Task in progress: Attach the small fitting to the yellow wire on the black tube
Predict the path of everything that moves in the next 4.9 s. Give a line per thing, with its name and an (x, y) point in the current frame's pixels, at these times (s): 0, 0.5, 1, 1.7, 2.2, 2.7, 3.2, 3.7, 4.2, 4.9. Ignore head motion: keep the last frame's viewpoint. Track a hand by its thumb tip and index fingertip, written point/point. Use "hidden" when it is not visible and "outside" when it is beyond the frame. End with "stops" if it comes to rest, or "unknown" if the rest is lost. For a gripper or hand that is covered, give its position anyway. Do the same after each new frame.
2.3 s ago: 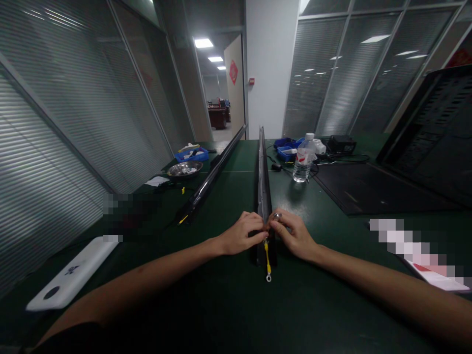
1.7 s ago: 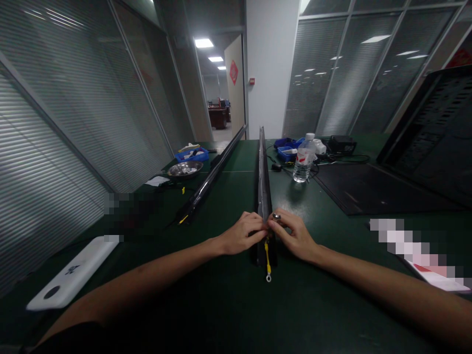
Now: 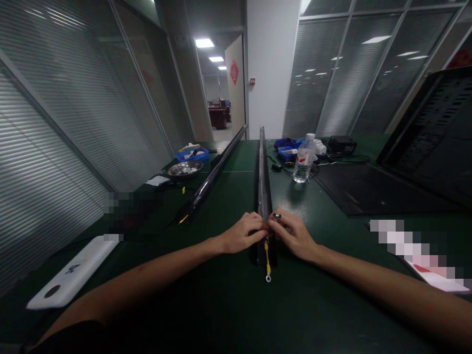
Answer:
yellow wire with ring terminal: (267, 261) (268, 261) (267, 261) (268, 260) (268, 260) (268, 261) (267, 244) (265, 260) (264, 255) (264, 260)
right hand: (271, 223)/(270, 231) (271, 223)/(268, 231) (272, 222)/(269, 231) (272, 221)/(270, 231) (271, 222)/(268, 229) (272, 223)/(268, 225) (251, 325)/(235, 303) unknown

